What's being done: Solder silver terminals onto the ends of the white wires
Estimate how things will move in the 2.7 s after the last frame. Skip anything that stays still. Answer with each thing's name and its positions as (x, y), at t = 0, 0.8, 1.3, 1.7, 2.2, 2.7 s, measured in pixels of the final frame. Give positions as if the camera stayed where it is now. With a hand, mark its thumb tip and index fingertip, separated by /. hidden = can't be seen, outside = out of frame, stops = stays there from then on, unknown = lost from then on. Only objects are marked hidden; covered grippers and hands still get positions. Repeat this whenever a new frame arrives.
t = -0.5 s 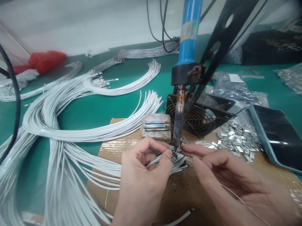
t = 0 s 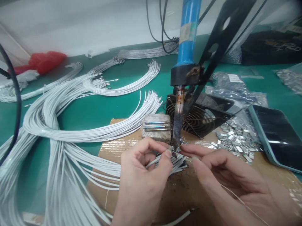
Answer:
thin solder wire: (232, 193) (229, 192) (228, 192) (228, 192) (227, 191) (226, 190)
left hand: (170, 151)/(169, 158) (175, 157)/(171, 160) (176, 157)/(171, 160) (175, 155)/(170, 158) (173, 154)/(171, 160) (170, 153)/(171, 161)

